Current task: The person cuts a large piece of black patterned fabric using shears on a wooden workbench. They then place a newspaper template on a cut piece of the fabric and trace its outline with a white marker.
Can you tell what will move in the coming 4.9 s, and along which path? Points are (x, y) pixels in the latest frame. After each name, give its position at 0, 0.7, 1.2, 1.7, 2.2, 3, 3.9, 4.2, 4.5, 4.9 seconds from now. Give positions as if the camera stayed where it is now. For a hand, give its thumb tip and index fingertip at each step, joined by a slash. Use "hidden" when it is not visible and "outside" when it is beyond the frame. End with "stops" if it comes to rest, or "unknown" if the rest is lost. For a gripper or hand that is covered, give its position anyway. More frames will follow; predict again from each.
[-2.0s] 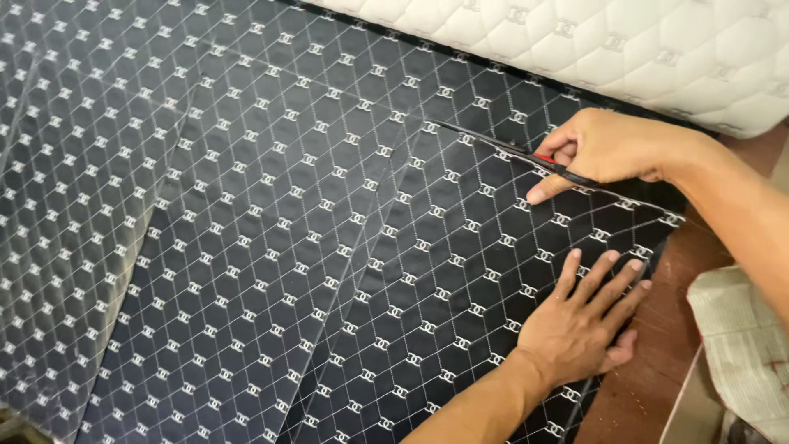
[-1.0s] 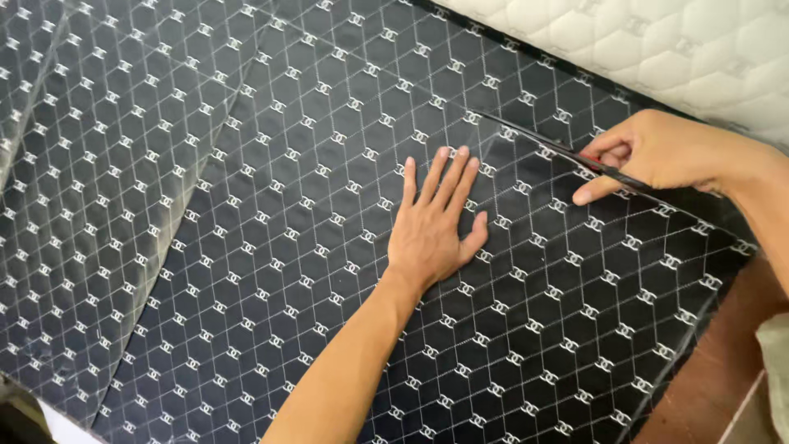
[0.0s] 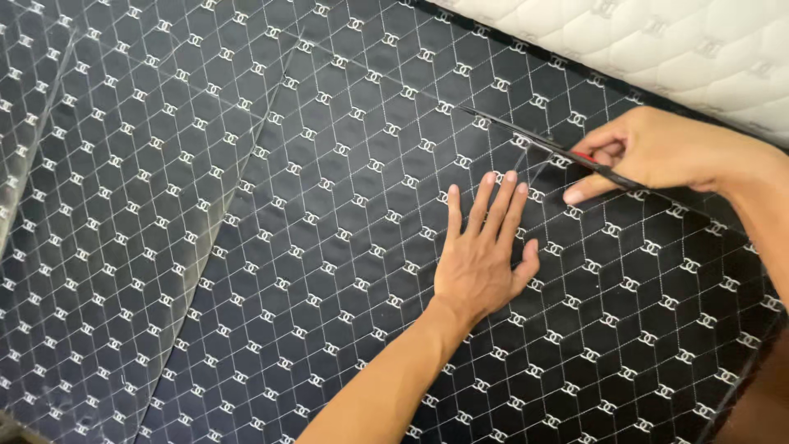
shears with red and black handles: (561, 152) (510, 129) (470, 112) (422, 94) (376, 74) (342, 62) (314, 43) (638, 338) outside outside
large black patterned fabric sheet: (247, 210) (247, 210) (247, 210) (247, 210) (247, 210) (247, 210) (247, 210) (134, 228) (87, 252) (87, 252)
left hand: (535, 245)/(521, 184) (527, 242)/(512, 183) (524, 240)/(509, 181) (519, 237)/(504, 179) (517, 239)/(503, 181) (513, 237)/(499, 181) (515, 246)/(498, 187) (346, 305)/(329, 261) (159, 410)/(100, 393) outside
right hand: (571, 201)/(580, 172) (533, 185)/(539, 158) (494, 166)/(507, 143) (453, 145)/(470, 128) (421, 130)/(438, 111) (391, 117)/(408, 101) (381, 121)/(398, 93) (594, 351)/(632, 311) outside outside

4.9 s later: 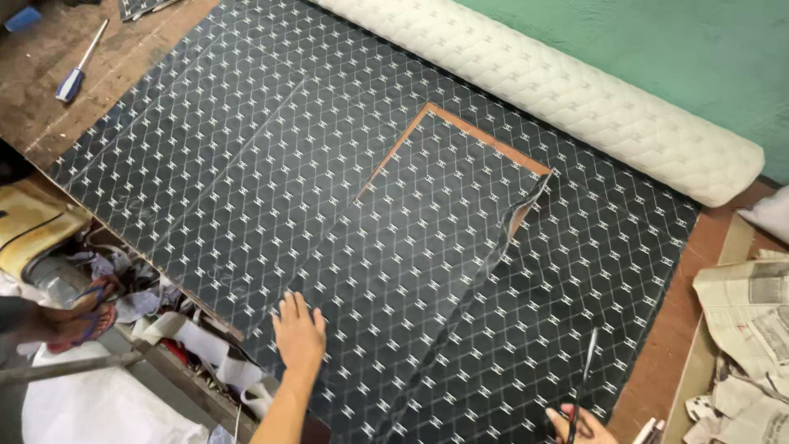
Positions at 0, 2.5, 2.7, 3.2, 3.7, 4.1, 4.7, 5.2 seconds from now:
shears with red and black handles: (581, 395) hidden hidden hidden outside stops
rectangular black patterned fabric panel: (530, 339) (530, 339) (439, 275) (485, 293) (489, 304) (485, 320) (471, 321) (465, 331)
large black patterned fabric sheet: (296, 179) (220, 135) (216, 163) stops
thin black fabric strip with white backing: hidden hidden hidden (561, 409) (561, 409) (561, 409) (572, 397) outside
left hand: (316, 309)/(295, 292) (300, 287)/(257, 243) (333, 382)/(290, 336) (345, 393)/(317, 355) (315, 345)/(305, 311) (283, 346)/(297, 325) (245, 392)/(249, 380) (337, 373)/(335, 372)

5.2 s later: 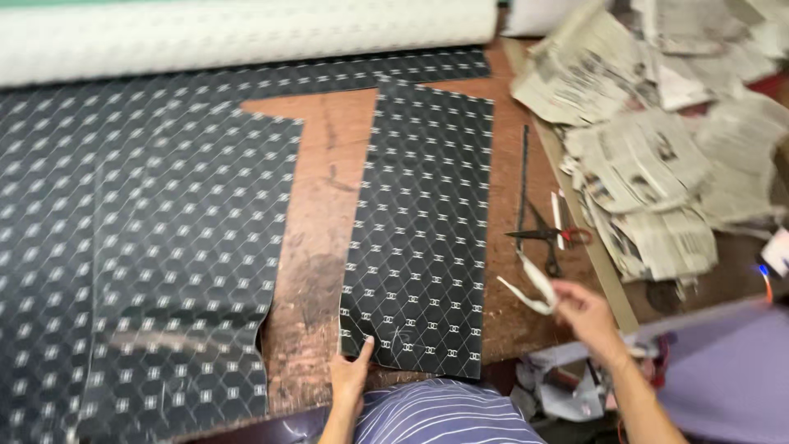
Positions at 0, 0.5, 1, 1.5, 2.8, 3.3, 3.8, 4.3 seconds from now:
rectangular black patterned fabric panel: (422, 232) (385, 226) (284, 213) (297, 232) (320, 245) stops
newspaper template: hidden hidden hidden (689, 79) (689, 79) (687, 64) (724, 1) (606, 103)
left hand: (367, 341)/(364, 345) (282, 309)/(265, 301) (264, 228)/(234, 191) (353, 270)/(346, 243) unknown
right hand: (555, 307)/(551, 291) (507, 442)/(509, 440) (524, 353)/(526, 351) (532, 242)/(571, 200) (570, 238)/(577, 217) (677, 64)/(673, 55) outside (660, 50)/(644, 26)

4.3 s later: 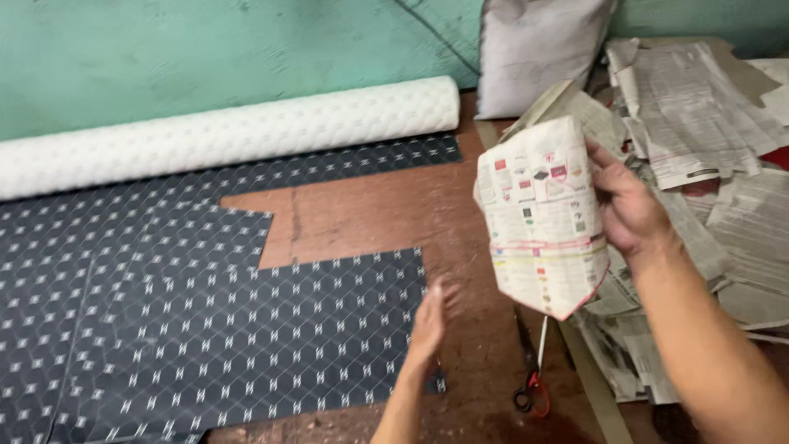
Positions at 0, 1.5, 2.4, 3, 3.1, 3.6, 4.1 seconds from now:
newspaper template: (542, 216) (302, 377) (294, 308) (298, 356) (296, 351) (299, 352) (304, 337)
left hand: (437, 290)/(443, 279) (128, 409)/(163, 388) (256, 351)/(233, 316) (245, 419)/(242, 384) (240, 406)/(238, 372) (376, 390)/(372, 351) (412, 360)/(413, 326)
right hand: (590, 165)/(573, 139) (376, 296)/(374, 282) (377, 312)/(387, 310) (396, 386)/(414, 373) (400, 386)/(413, 373) (400, 384)/(416, 377) (438, 382)/(442, 377)

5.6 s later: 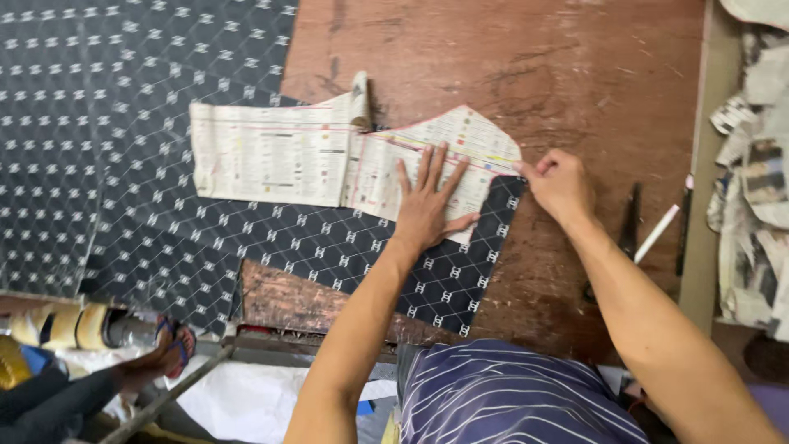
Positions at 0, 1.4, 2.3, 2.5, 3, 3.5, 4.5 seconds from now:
left hand: (480, 218)/(465, 156) (458, 231)/(478, 170) (456, 234)/(483, 167) (456, 234)/(485, 167) (453, 235)/(481, 169) (455, 235)/(482, 168) (455, 246)/(483, 167)
right hand: (513, 165)/(539, 175) (512, 162)/(540, 173) (536, 155)/(541, 165) (518, 161)/(543, 172) (508, 168)/(545, 174) (618, 195)/(632, 196) (666, 230)/(673, 208)

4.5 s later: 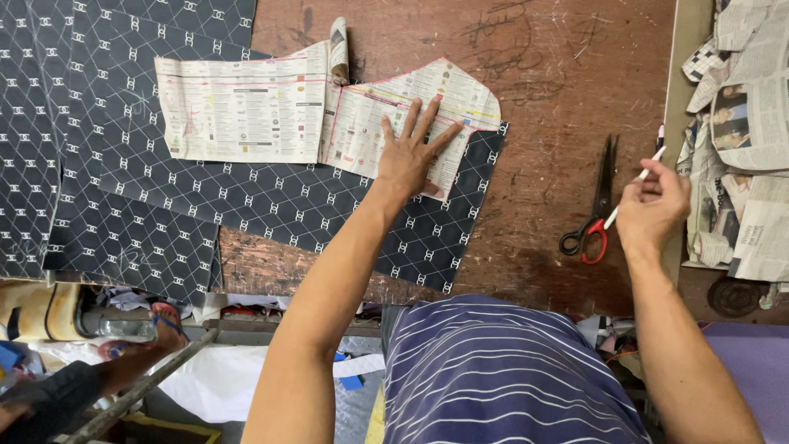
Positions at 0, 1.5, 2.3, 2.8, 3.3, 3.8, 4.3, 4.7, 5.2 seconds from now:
white marker pencil: (634, 187) (555, 196) (535, 194) (507, 202) (480, 177) (476, 172) stops
right hand: (638, 177)/(644, 153) (537, 185)/(533, 167) (526, 182)/(521, 167) (503, 192)/(511, 175) (476, 166)/(487, 151) (474, 162)/(485, 147) (476, 160)/(483, 146) (476, 161)/(481, 148) (470, 162)/(473, 149)

